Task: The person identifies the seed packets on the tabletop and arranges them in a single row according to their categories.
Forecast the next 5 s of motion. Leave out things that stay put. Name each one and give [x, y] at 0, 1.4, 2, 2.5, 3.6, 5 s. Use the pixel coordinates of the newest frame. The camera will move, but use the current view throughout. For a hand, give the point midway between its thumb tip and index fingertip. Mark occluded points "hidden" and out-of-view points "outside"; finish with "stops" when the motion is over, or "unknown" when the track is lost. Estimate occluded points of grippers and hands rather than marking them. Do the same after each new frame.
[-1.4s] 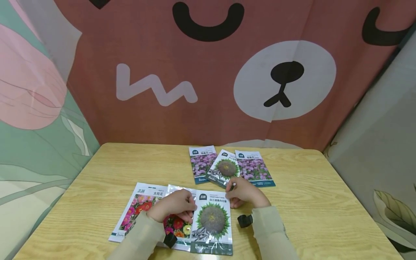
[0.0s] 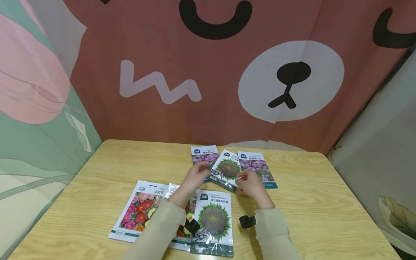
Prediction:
sunflower seed packet: [227, 170] [226, 172] [225, 173] [225, 172] [228, 185] [247, 214]
left hand: [210, 167] [211, 171] [211, 172] [211, 175] [214, 178] [234, 197]
right hand: [238, 179] [241, 179] [241, 179] [241, 175] [244, 183] [260, 190]

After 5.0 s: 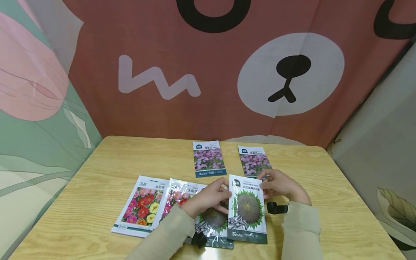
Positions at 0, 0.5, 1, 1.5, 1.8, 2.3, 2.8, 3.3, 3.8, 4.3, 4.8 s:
sunflower seed packet: [247, 208] [248, 216] [247, 214] [248, 215] [247, 216] stops
left hand: [234, 192] [233, 198] [233, 199] [232, 200] [232, 199] [232, 196] [231, 193] [223, 179] [205, 163] [199, 162] [199, 163]
right hand: [260, 184] [261, 190] [260, 189] [259, 190] [259, 190] [260, 190] [258, 184] [256, 175] [245, 166] [234, 162] [226, 163]

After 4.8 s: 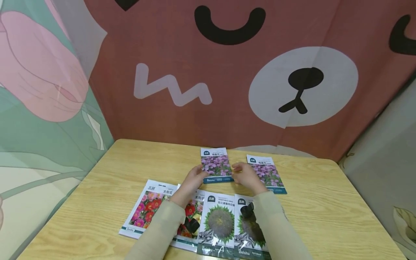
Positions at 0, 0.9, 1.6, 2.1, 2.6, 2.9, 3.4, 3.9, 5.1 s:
purple flower seed packet: [216, 165] [220, 165] [228, 170] [250, 184] [271, 194] [279, 206] [287, 217] [288, 227] [289, 232]
left hand: [206, 169] [205, 168] [215, 174] [234, 186] [252, 197] [261, 209] [272, 225] [275, 236] [276, 239]
right hand: [234, 171] [236, 173] [243, 180] [270, 176] [295, 178] [303, 189] [308, 199] [305, 208] [304, 214]

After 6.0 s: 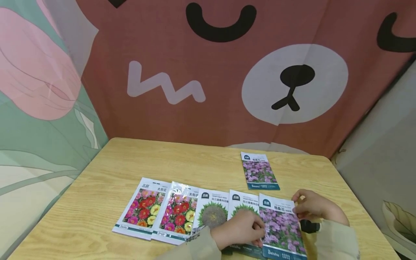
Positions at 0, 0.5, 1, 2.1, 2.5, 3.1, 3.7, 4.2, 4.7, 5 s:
purple flower seed packet: [259, 170] [259, 170] [259, 170] [259, 170] [259, 171] [263, 170] [278, 183] [289, 197] [294, 202] [303, 212]
left hand: [269, 234] [268, 223] [254, 187] [246, 174] [247, 173] [251, 172] [262, 186] [273, 199] [277, 203] [287, 212]
right hand: [295, 207] [294, 199] [291, 189] [281, 172] [279, 172] [278, 174] [294, 177] [305, 178] [315, 184] [320, 193]

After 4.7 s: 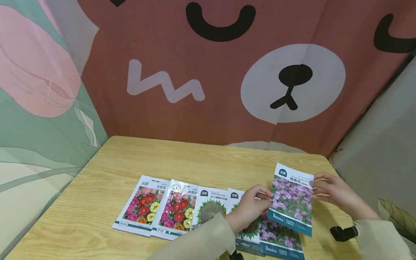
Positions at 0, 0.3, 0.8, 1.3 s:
purple flower seed packet: [292, 199] [300, 209] [308, 221] [306, 226]
left hand: [275, 201] [284, 209] [294, 227] [294, 230]
right hand: [313, 183] [317, 191] [318, 199] [315, 203]

